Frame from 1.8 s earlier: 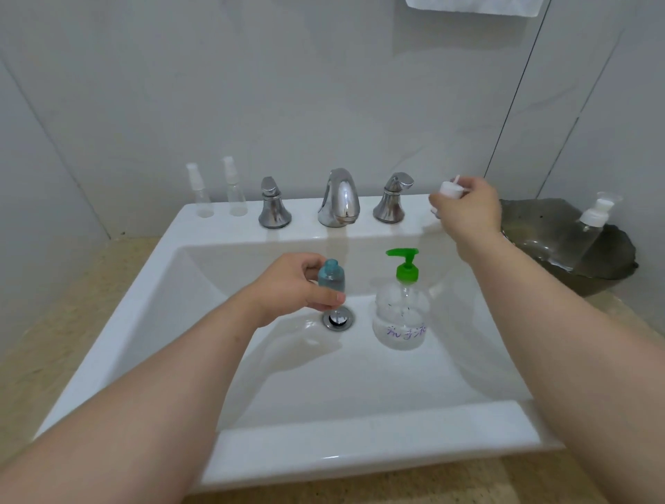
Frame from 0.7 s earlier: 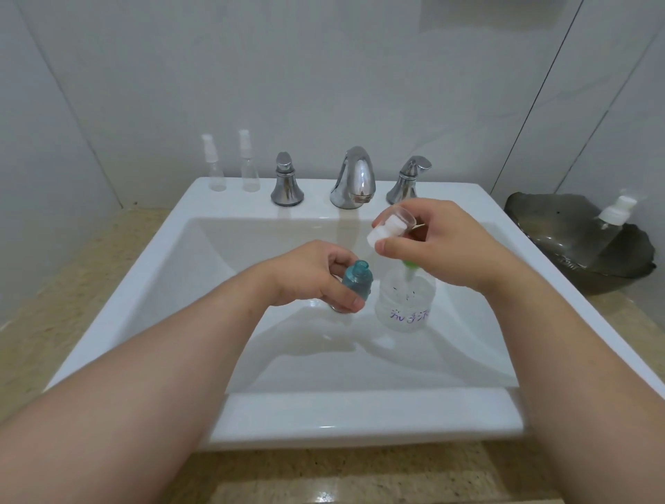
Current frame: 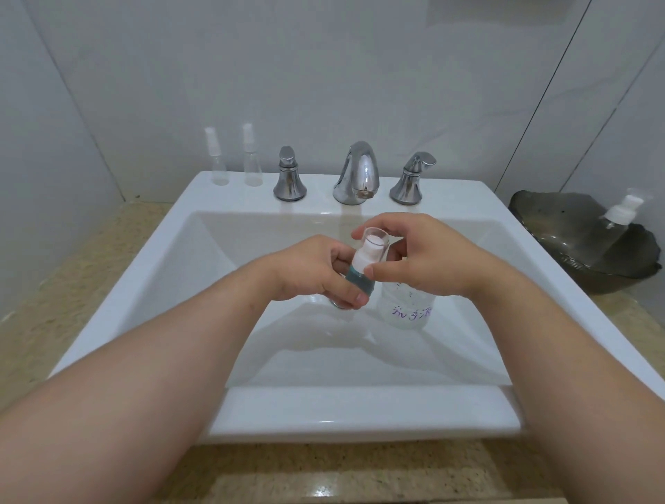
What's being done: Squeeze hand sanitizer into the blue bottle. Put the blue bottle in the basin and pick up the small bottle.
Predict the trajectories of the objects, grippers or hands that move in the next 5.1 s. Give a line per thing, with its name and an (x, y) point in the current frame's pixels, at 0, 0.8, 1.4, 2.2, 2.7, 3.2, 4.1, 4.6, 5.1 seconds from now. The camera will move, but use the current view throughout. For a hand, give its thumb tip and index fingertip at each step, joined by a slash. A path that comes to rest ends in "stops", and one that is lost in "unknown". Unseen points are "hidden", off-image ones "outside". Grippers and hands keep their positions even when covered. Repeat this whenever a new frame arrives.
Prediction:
small blue bottle: (355, 284) (352, 280) (352, 281) (363, 253) (376, 240) (528, 188) hidden hidden hidden
white pump cap with clear cover: (370, 250) (366, 251) (372, 255) (401, 234) (408, 232) (569, 162) hidden hidden (612, 258)
left hand: (358, 305)/(369, 284) (355, 300)/(364, 277) (355, 305)/(360, 282) (369, 233)/(381, 261) (385, 238)/(382, 238) (392, 243)/(388, 240) (418, 259)/(410, 247) (391, 243)/(379, 263) (254, 178)/(259, 197)
right hand: (367, 268)/(355, 239) (368, 214)/(395, 254) (359, 274)/(378, 260) (379, 222)/(391, 236) (400, 217)/(409, 229) (557, 160)/(579, 152) (604, 247)/(625, 232) (584, 205)/(597, 192) (313, 208)/(335, 218)

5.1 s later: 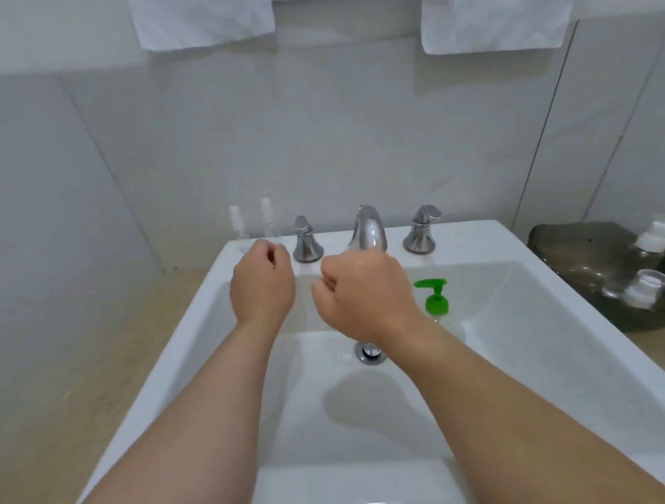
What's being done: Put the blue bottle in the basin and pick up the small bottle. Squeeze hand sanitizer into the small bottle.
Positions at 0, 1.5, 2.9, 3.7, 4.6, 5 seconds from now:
small clear spray bottle: (243, 238) (272, 355) (308, 330) (305, 323) (380, 302) (371, 309)
small white spray cap: (237, 217) (270, 335) (351, 333) (358, 333) (461, 232) (459, 239)
left hand: (272, 248)/(278, 265) (279, 367)/(286, 344) (327, 332)/(329, 323) (291, 311)/(292, 325) (379, 287)/(389, 308) (370, 298)/(379, 308)
right hand: (325, 277)/(345, 287) (335, 304)/(361, 322) (345, 311)/(344, 331) (343, 346)/(343, 352) (464, 231)/(462, 223) (457, 243)/(473, 222)

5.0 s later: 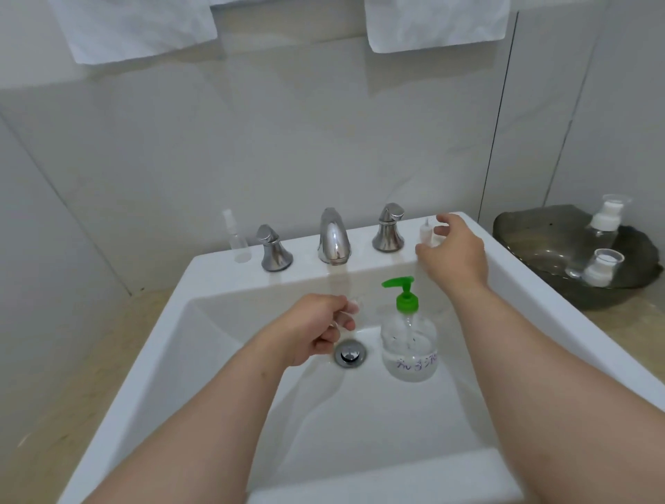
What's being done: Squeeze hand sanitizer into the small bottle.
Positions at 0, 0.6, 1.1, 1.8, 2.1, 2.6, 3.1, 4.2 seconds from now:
small clear spray bottle: (346, 313) (356, 312) (360, 307) (353, 317) (353, 328) (343, 347) (341, 343) (349, 333)
hand sanitizer bottle with green pump: (409, 341) (409, 341) (404, 341) (430, 356) (429, 357) (411, 364) (400, 345) (406, 338)
left hand: (343, 302)/(353, 311) (350, 302)/(365, 312) (354, 291)/(371, 301) (352, 299)/(363, 311) (355, 326)/(370, 331) (344, 373)/(355, 370) (358, 369)/(346, 372) (358, 356)/(351, 355)
right hand: (424, 239)/(439, 217) (407, 265)/(393, 293) (396, 260)/(380, 311) (382, 263)/(398, 317) (374, 277)/(387, 326) (347, 304)/(392, 340) (346, 297)/(389, 325) (368, 288)/(386, 309)

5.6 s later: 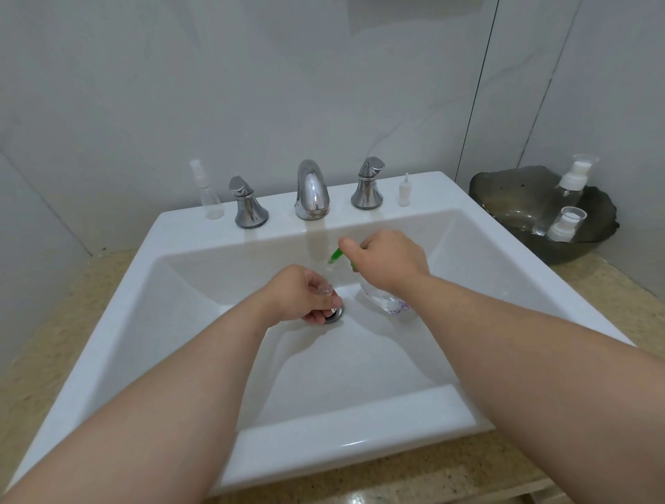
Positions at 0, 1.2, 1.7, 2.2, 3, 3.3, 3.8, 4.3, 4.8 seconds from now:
small clear spray bottle: (324, 290) (323, 286) (324, 286) (322, 282) (323, 285) (327, 280) (328, 277) (317, 269) (317, 270)
left hand: (337, 302)/(326, 303) (337, 294)/(327, 299) (338, 296)/(329, 300) (336, 293)/(328, 297) (337, 302)/(327, 303) (339, 301)/(333, 302) (337, 291)/(328, 298) (323, 281)/(324, 285) (327, 285)/(322, 283)
right hand: (346, 240)/(365, 263) (339, 233)/(368, 268) (346, 237)/(370, 268) (337, 231)/(375, 265) (337, 234)/(360, 268) (338, 231)/(358, 265) (344, 229)/(356, 261) (338, 219)/(353, 270) (335, 226)/(357, 266)

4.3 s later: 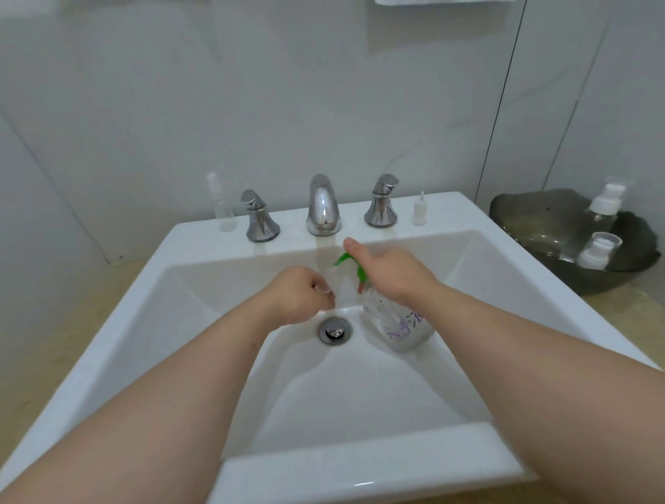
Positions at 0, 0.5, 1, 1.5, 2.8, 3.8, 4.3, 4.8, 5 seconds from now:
left hand: (331, 299)/(331, 303) (335, 304)/(330, 301) (340, 298)/(334, 300) (340, 301)/(335, 303) (342, 299)/(338, 298) (346, 293)/(336, 297) stops
right hand: (349, 235)/(363, 290) (345, 242)/(367, 285) (349, 242)/(366, 282) (355, 248)/(365, 281) (357, 248)/(367, 279) (356, 246)/(366, 277) (347, 236)/(369, 279) (354, 243)/(367, 278) (357, 247)/(367, 278)

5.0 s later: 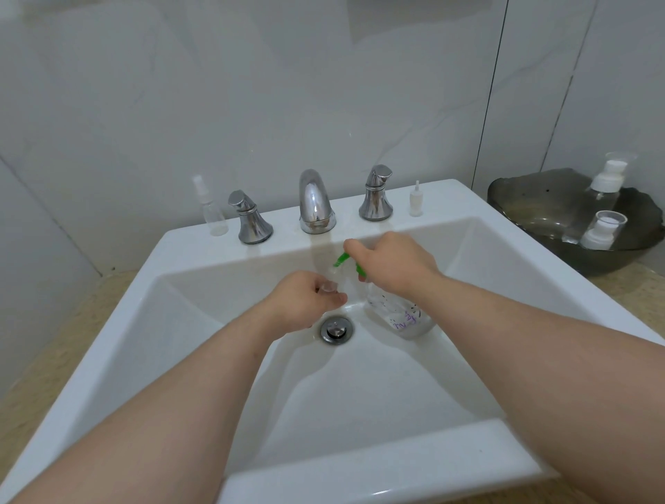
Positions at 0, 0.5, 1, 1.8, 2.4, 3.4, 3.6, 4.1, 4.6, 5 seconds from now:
left hand: (345, 293)/(334, 302) (344, 292)/(332, 301) (346, 294)/(333, 304) (346, 291)/(335, 287) (346, 295)/(330, 305) (347, 295)/(324, 303) (347, 295)/(327, 303) (345, 297)/(326, 305) (343, 295)/(330, 303) (344, 296)/(324, 305)
right hand: (353, 243)/(365, 274) (343, 234)/(367, 273) (349, 238)/(365, 274) (344, 233)/(366, 274) (356, 245)/(366, 273) (346, 237)/(365, 274) (350, 240)/(365, 273) (345, 238)/(365, 271) (340, 235)/(362, 275) (347, 242)/(363, 277)

